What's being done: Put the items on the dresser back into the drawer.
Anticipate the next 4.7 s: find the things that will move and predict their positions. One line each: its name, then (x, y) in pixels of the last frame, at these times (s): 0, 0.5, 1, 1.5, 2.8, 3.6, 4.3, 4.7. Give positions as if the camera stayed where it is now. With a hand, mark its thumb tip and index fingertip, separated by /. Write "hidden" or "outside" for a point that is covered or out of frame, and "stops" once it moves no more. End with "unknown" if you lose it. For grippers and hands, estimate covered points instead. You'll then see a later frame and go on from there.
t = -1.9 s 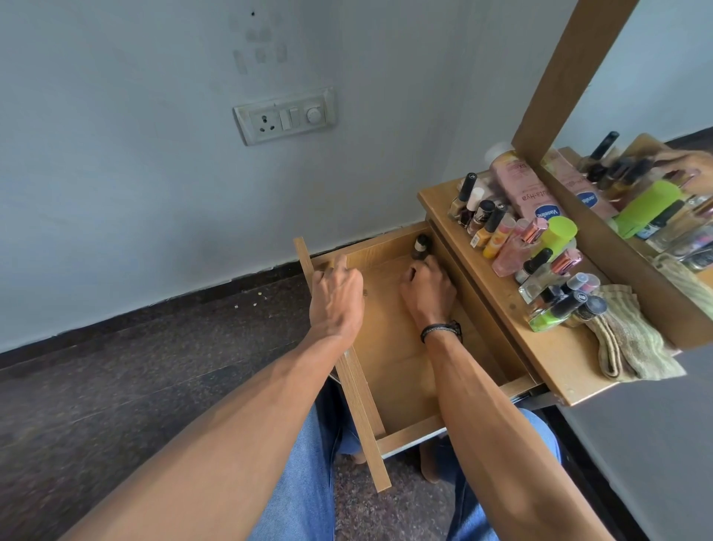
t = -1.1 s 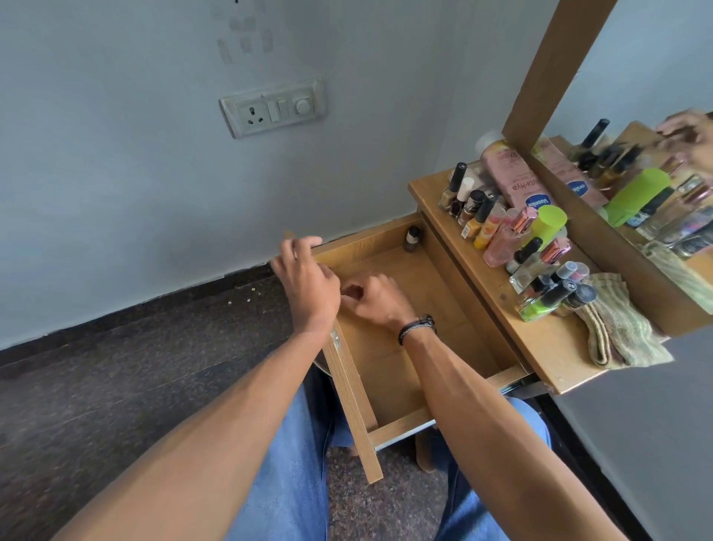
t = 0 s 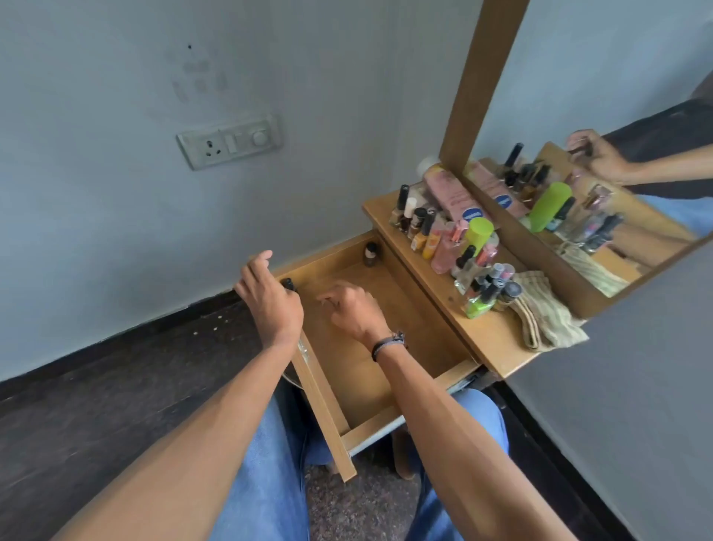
green nail polish with black cap: (480, 303) (480, 303) (480, 303) (473, 312) (501, 333) (390, 322) (315, 312) (301, 308)
small nail polish with glossy dark cap: (472, 291) (472, 291) (472, 291) (470, 288) (473, 293) (293, 298) (270, 254) (268, 254)
left hand: (278, 298)/(270, 257) (350, 289)/(351, 266) (447, 311)/(459, 279) (448, 306)/(462, 283) (479, 303)/(468, 287) (299, 300)/(295, 293) (276, 258)/(271, 250) (272, 258)/(266, 250)
right hand: (330, 302)/(316, 300) (507, 324)/(502, 316) (490, 306)/(504, 291) (482, 300)/(491, 307) (502, 328)/(512, 330) (388, 319)/(398, 317) (312, 311)/(320, 303) (312, 302)/(308, 285)

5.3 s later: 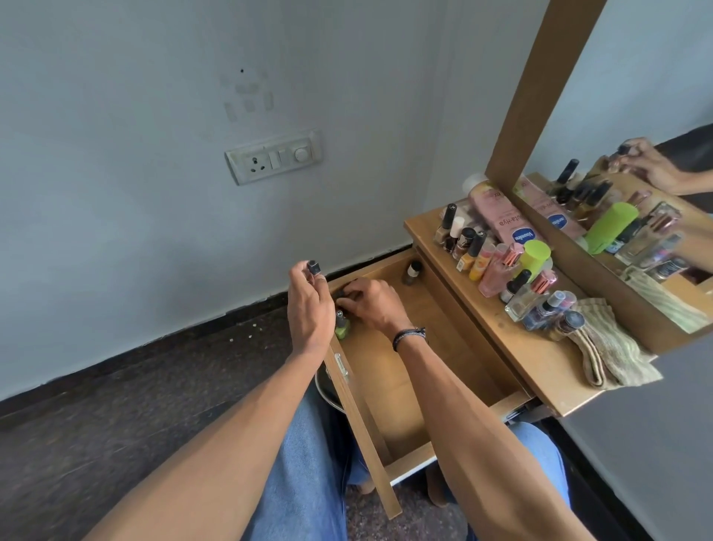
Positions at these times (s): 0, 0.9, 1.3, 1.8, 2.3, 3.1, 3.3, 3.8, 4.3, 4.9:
green nail polish with black cap: (342, 325) (342, 313) (338, 302) (332, 303) stops
small nail polish with glossy dark cap: (312, 270) (312, 269) (313, 269) (314, 270) (314, 269) (341, 277) (398, 314) (435, 361) (414, 414) hidden
left hand: (316, 274)/(311, 267) (317, 274)/(314, 267) (318, 274)/(313, 267) (318, 274)/(313, 268) (319, 274)/(314, 266) (344, 282)/(338, 274) (399, 322)/(397, 309) (428, 376)/(435, 360) (387, 364)/(403, 359) (378, 362)/(395, 349)
right hand: (339, 299)/(342, 296) (341, 324)/(349, 328) (339, 320)/(327, 315) (366, 321)/(356, 300) (353, 314)/(353, 300) (440, 341)/(441, 330) (466, 348)/(467, 339) (436, 365)/(437, 359) (410, 424)/(414, 414) (401, 441)/(391, 443)

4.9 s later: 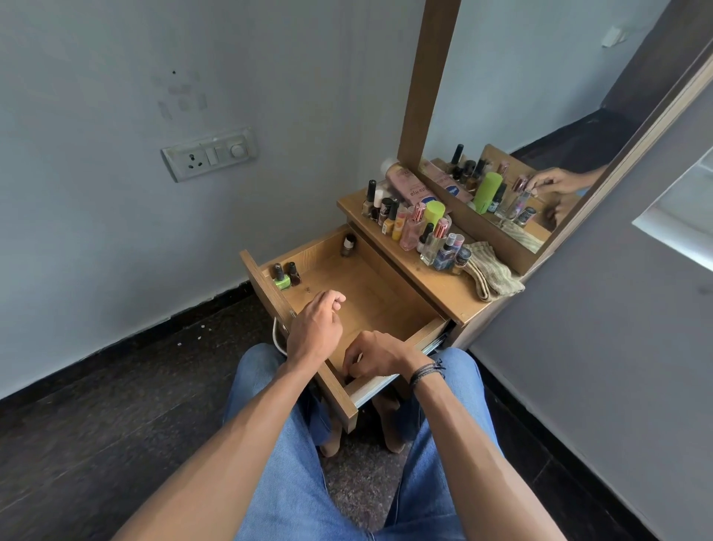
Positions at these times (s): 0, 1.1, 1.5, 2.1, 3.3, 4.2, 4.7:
blue bottle with lilac cap: (458, 242) (458, 242) (458, 242) (455, 246) (346, 308) (304, 293) (309, 294)
small jar with round dark lid: (461, 258) (458, 260) (453, 265) (461, 265) (365, 320) (356, 324) (353, 331)
left hand: (327, 312)/(339, 299) (335, 318)/(342, 306) (336, 318)/(341, 305) (335, 316)/(340, 305) (354, 316)/(352, 302) (305, 285)/(301, 278) (310, 284)/(306, 278)
right hand: (351, 369)/(344, 374) (451, 265)/(466, 251) (437, 268)/(462, 252) (441, 267)/(454, 251) (347, 323)/(351, 314) (354, 328)/(355, 323) (357, 338)/(354, 327)

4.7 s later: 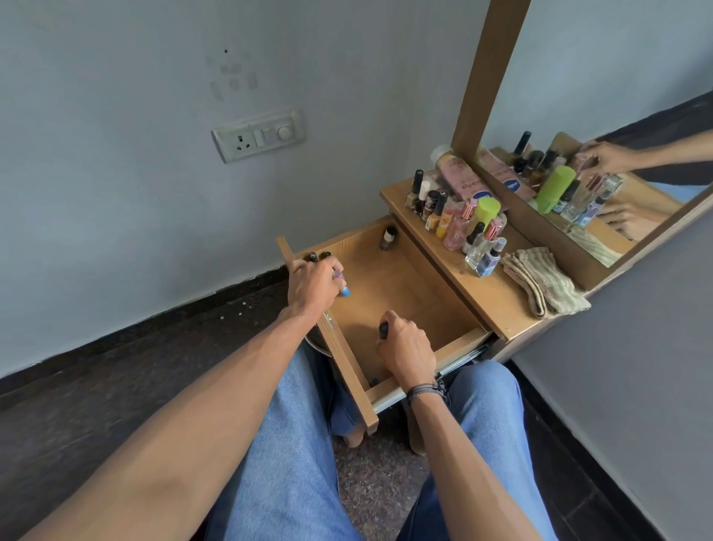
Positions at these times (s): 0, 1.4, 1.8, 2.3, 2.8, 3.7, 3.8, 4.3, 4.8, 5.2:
blue bottle with lilac cap: (342, 287) hidden (337, 329) stops
small jar with round dark lid: (384, 330) (383, 331) (394, 310) (400, 274) (395, 256) (393, 245) stops
left hand: (344, 277)/(341, 269) (364, 320)/(355, 307) (336, 287)/(350, 280) (334, 287)/(343, 279) (339, 280)/(343, 270) (345, 283)/(345, 271) stops
right hand: (388, 338)/(386, 327) (387, 335)/(382, 332) (379, 319)/(389, 316) (388, 279)/(392, 277) (395, 276)/(396, 272) (382, 268)/(390, 253) (383, 270)/(388, 256) (476, 277)/(474, 276) (466, 262)/(509, 246) (476, 256)/(490, 273)

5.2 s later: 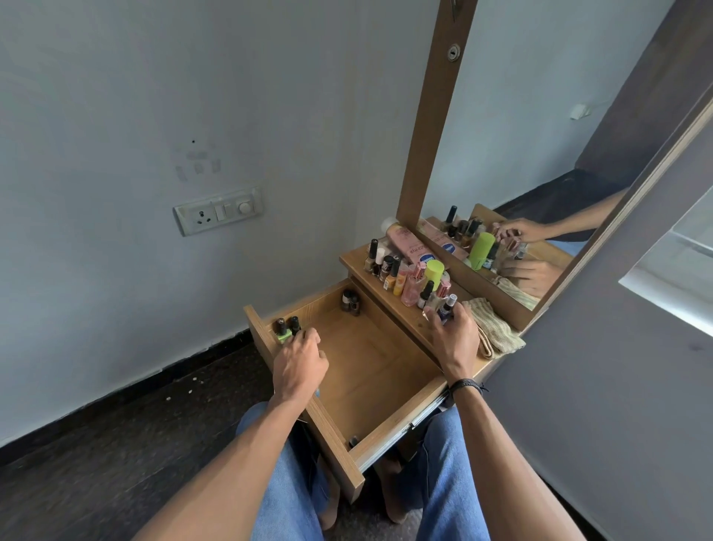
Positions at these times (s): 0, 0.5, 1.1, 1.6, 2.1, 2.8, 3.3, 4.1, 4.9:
pair of clear bottles with pink and silver caps: (441, 306) (412, 338) (352, 399) (350, 414) (355, 420) (360, 426) stops
left hand: (315, 348)/(317, 336) (318, 351)/(322, 342) (306, 356)/(324, 345) (322, 354)/(330, 349) (360, 418)/(350, 411) (345, 414)/(351, 416) (325, 403)/(350, 403) (400, 295)/(395, 263) (421, 290)/(410, 271)
right hand: (429, 309)/(443, 324) (396, 344)/(404, 344) (351, 418)/(355, 402) (361, 427)/(351, 413) (370, 419)/(354, 425) (378, 413)/(352, 417) (375, 387)/(365, 385) (422, 300)/(435, 294) (421, 303)/(430, 302)

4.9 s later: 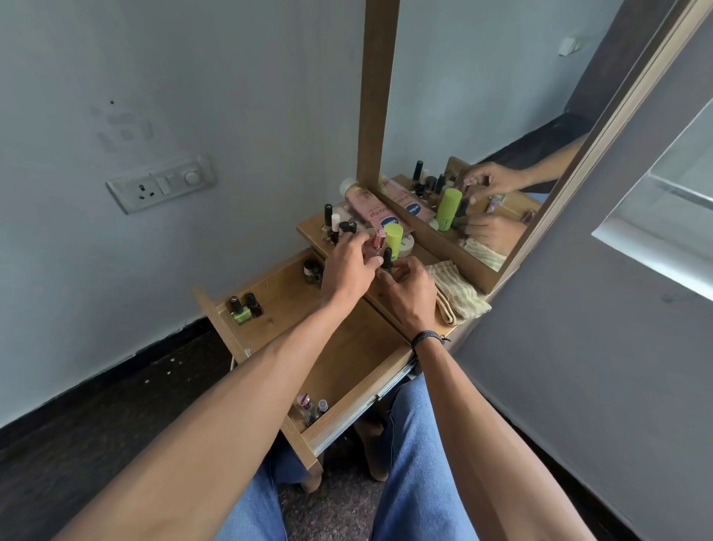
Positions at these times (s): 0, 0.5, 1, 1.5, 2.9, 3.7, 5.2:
pink perfume bottle: (374, 245) (372, 248) (335, 290) (324, 373) (319, 391) stops
pale nail polish with tall black cap: (387, 263) (386, 265) (385, 269) (381, 272) (376, 276) (324, 323) (335, 291)
left hand: (379, 258)/(367, 238) (373, 256)/(365, 245) (330, 289)/(326, 283) (317, 374)/(322, 356) (296, 368)/(327, 368) (290, 335)/(293, 318) (273, 335)/(279, 312)
right hand: (381, 271)/(392, 270) (381, 272)/(391, 269) (381, 277)/(390, 273) (375, 280)/(383, 276) (371, 283)/(381, 278) (319, 331)/(326, 320) (337, 300)/(339, 311)

